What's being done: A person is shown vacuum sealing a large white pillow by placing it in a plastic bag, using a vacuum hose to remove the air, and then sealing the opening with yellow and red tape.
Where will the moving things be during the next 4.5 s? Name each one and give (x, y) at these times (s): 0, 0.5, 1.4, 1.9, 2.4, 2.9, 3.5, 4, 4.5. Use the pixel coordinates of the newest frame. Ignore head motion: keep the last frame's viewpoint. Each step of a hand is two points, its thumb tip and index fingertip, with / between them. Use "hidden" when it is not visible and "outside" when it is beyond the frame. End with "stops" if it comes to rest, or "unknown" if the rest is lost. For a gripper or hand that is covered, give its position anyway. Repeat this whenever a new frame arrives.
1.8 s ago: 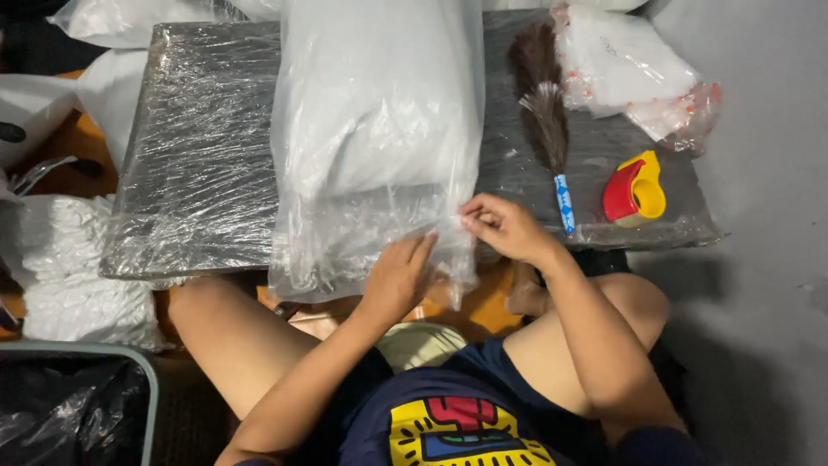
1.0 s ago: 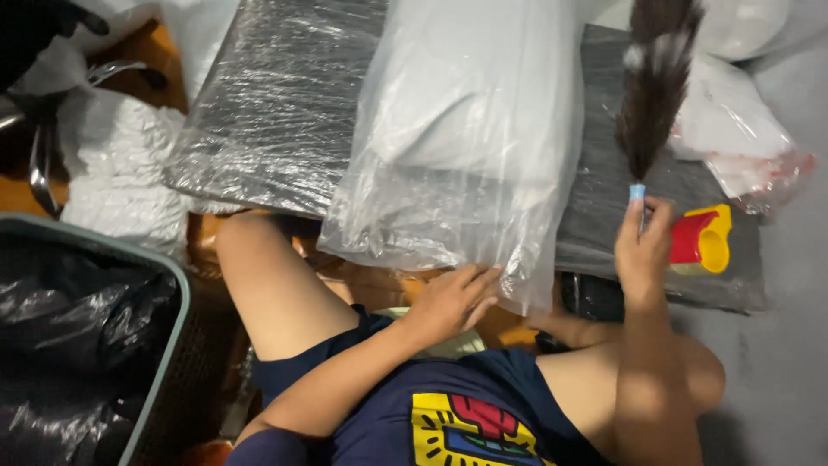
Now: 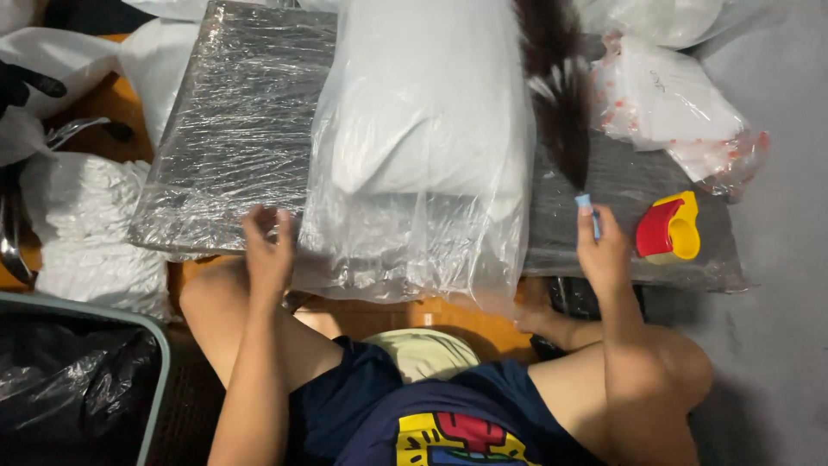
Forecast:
white pillow in clear plastic bag: (427, 129) (425, 121) (453, 95) (491, 97) (421, 120) (383, 95) (373, 131) stops
brown feather duster with blue handle: (559, 93) (619, 185) (619, 185) (619, 185) (619, 185) (619, 185) (557, 154) (580, 93) (506, 116)
left hand: (285, 212)/(260, 207) (362, 216)/(320, 203) (462, 214)/(439, 178) (511, 275)/(500, 213) (365, 202)/(392, 184) (495, 182)/(478, 113) (467, 316)/(481, 279) (367, 238)/(363, 237) (307, 211)/(335, 212)
right hand: (583, 212)/(586, 211) (491, 227)/(530, 202) (480, 193)/(485, 188) (498, 197)/(512, 194) (473, 215)/(484, 200) (468, 214)/(465, 203) (559, 220)/(586, 211) (588, 189)/(590, 201) (519, 223)/(534, 235)

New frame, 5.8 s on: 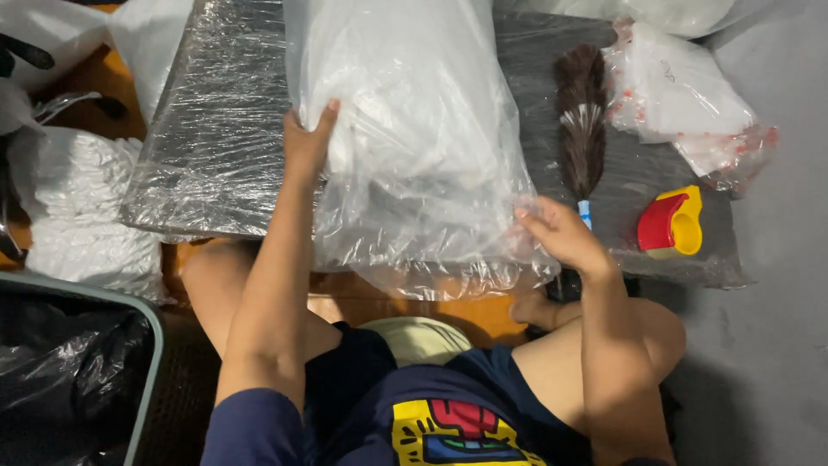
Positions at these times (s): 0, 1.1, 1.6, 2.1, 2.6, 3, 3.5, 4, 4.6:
white pillow in clear plastic bag: (408, 123) (397, 125) (385, 127) (402, 136) (403, 133) (386, 138) (398, 142) (406, 159) (403, 149)
left hand: (339, 100)/(302, 106) (290, 214)/(240, 180) (318, 211)/(298, 189) (401, 293)/(396, 276) (290, 212)/(289, 211) (303, 205)/(285, 207) (287, 241)/(305, 244) (441, 322)/(431, 288) (461, 230)/(463, 208)
right hand: (521, 223)/(513, 210) (479, 242)/(516, 181) (509, 205)/(510, 195) (424, 268)/(424, 237) (473, 224)/(466, 217) (499, 287)/(492, 240) (438, 310)/(426, 300) (613, 227)/(601, 224) (494, 302)/(505, 306)

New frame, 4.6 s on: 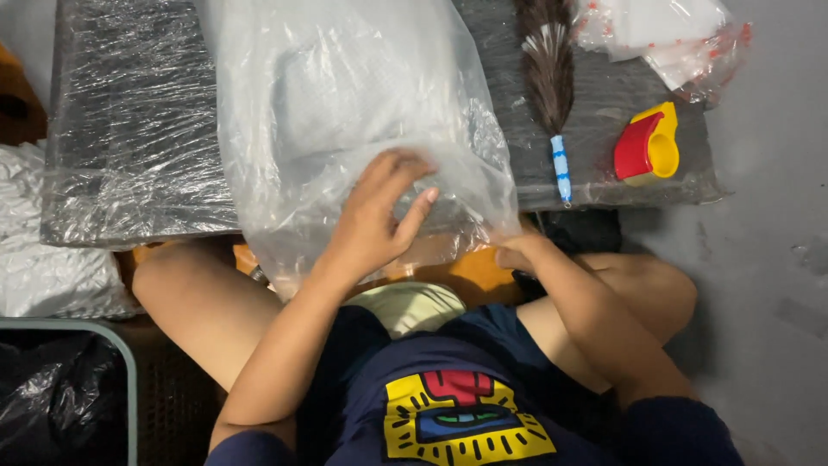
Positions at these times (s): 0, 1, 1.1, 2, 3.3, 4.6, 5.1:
white pillow in clear plastic bag: (356, 110) (369, 120) (372, 121) (369, 109) (369, 111) stops
vacuum hose with white nozzle: hidden hidden hidden (441, 291) (481, 231) (465, 217) (458, 211)
left hand: (436, 195)/(435, 170) (432, 228)/(418, 228) (431, 231)/(418, 232) (466, 207)/(439, 202) (451, 198)/(414, 179) (451, 192)/(435, 178) (451, 194)/(431, 180)
right hand: (478, 256)/(489, 257) (450, 254)/(442, 243) (448, 253)/(438, 241) (468, 327)/(457, 294) (482, 250)/(493, 220) (464, 233)/(471, 196) (468, 223)/(472, 175)

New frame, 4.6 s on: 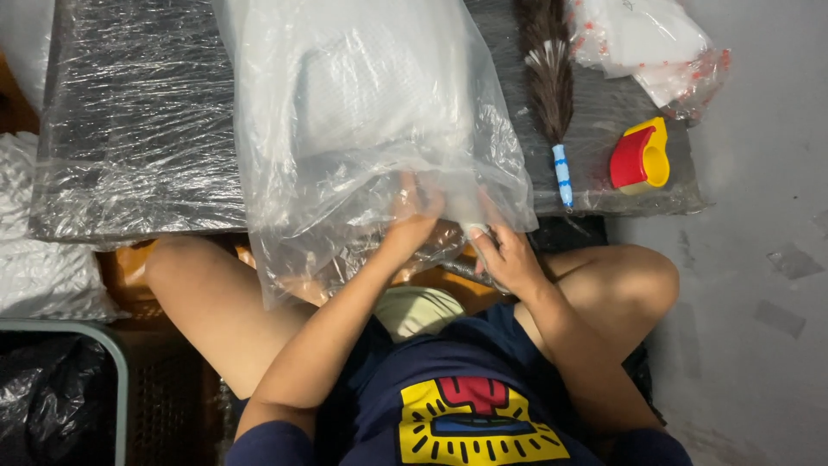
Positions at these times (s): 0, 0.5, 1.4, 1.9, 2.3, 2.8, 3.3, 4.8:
left hand: (450, 193)/(433, 179) (451, 195)/(430, 181) (458, 203)/(447, 192) (459, 202)/(452, 193) (444, 229)/(450, 195) (445, 202)/(426, 205) (461, 200)/(447, 200) (446, 202)/(434, 199)
right hand: (469, 234)/(474, 197) (475, 224)/(478, 176) (474, 222)/(481, 187) (469, 224)/(478, 188) (486, 215)/(489, 182) (484, 214)/(491, 189) (480, 216)/(489, 195) (479, 218)/(485, 193)

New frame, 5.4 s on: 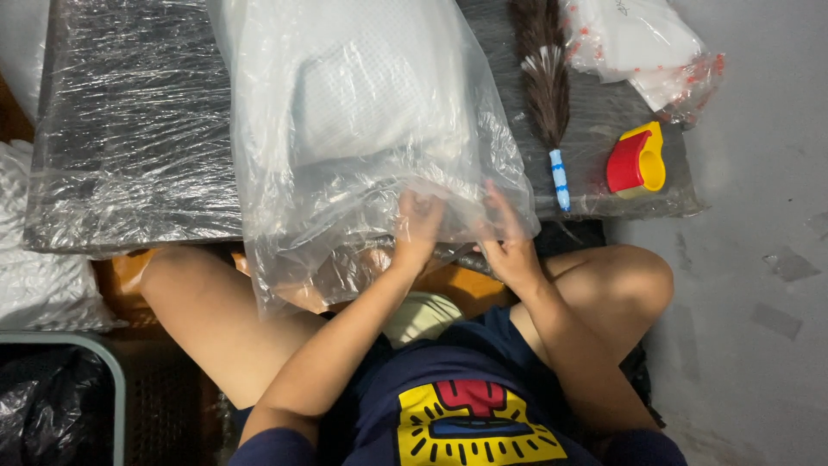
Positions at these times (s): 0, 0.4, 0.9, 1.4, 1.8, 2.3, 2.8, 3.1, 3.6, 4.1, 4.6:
white pillow in clear plastic bag: (369, 116) (369, 116) (369, 116) (367, 118) (367, 119) (367, 114) (367, 113) (367, 112) (370, 102) (364, 90) (360, 95)
vacuum hose with white nozzle: (461, 217) (461, 219) (462, 220) (468, 229) (469, 229) (473, 228) (468, 226) (470, 225) (475, 225) (482, 237) (488, 248)
left hand: (446, 196)/(431, 200) (446, 190)/(435, 184) (446, 197)/(437, 189) (446, 203)/(435, 183) (445, 206)/(436, 189) (462, 215)/(444, 210) (461, 202)/(445, 189) (470, 202)/(453, 190) (473, 212)/(444, 201) (477, 241)/(457, 213) (478, 233)/(457, 212)
right hand: (479, 219)/(488, 178) (478, 221)/(481, 191) (481, 221)/(487, 187) (482, 219)/(486, 189) (483, 213)/(485, 191) (485, 210)/(491, 194) (481, 208)/(486, 194) (480, 201)/(495, 179) (479, 205)/(488, 177) (477, 193)/(494, 157) (463, 186)/(466, 165)

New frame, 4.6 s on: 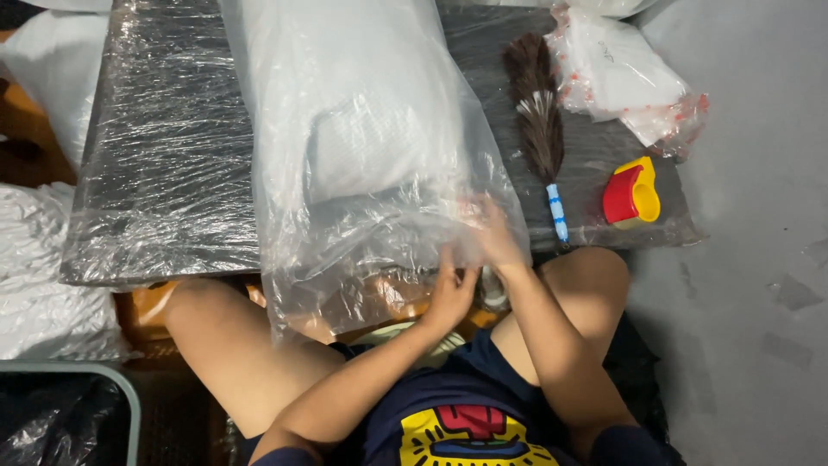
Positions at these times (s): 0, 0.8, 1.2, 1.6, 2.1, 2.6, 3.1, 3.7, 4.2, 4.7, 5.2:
white pillow in clear plastic bag: (366, 142) (366, 141) (364, 141) (364, 143) (357, 140) (352, 146) (362, 147) (359, 148) (365, 148) (366, 132) (366, 110)
vacuum hose with white nozzle: (489, 278) (478, 281) (476, 284) (473, 285) (475, 280) (471, 280) (472, 282) (476, 287) (474, 286) (473, 288) (471, 297)
left hand: (479, 264)/(459, 245) (443, 240)/(452, 232) (457, 220)/(455, 226) (456, 224)/(457, 235) (456, 227)/(456, 239) (463, 237)/(459, 240) (487, 309)/(457, 281) (418, 287)/(418, 250) (328, 242)/(238, 237) (361, 245)/(340, 231) (391, 217)/(368, 208)
right hand: (463, 221)/(465, 201) (464, 227)/(480, 198) (463, 235)/(474, 211) (602, 337)/(509, 327) (441, 185)/(436, 192) (431, 224)/(437, 216) (431, 223)/(440, 217) (418, 231)/(425, 215) (423, 230)/(429, 212) (422, 232)/(431, 218) (419, 210)/(427, 213)

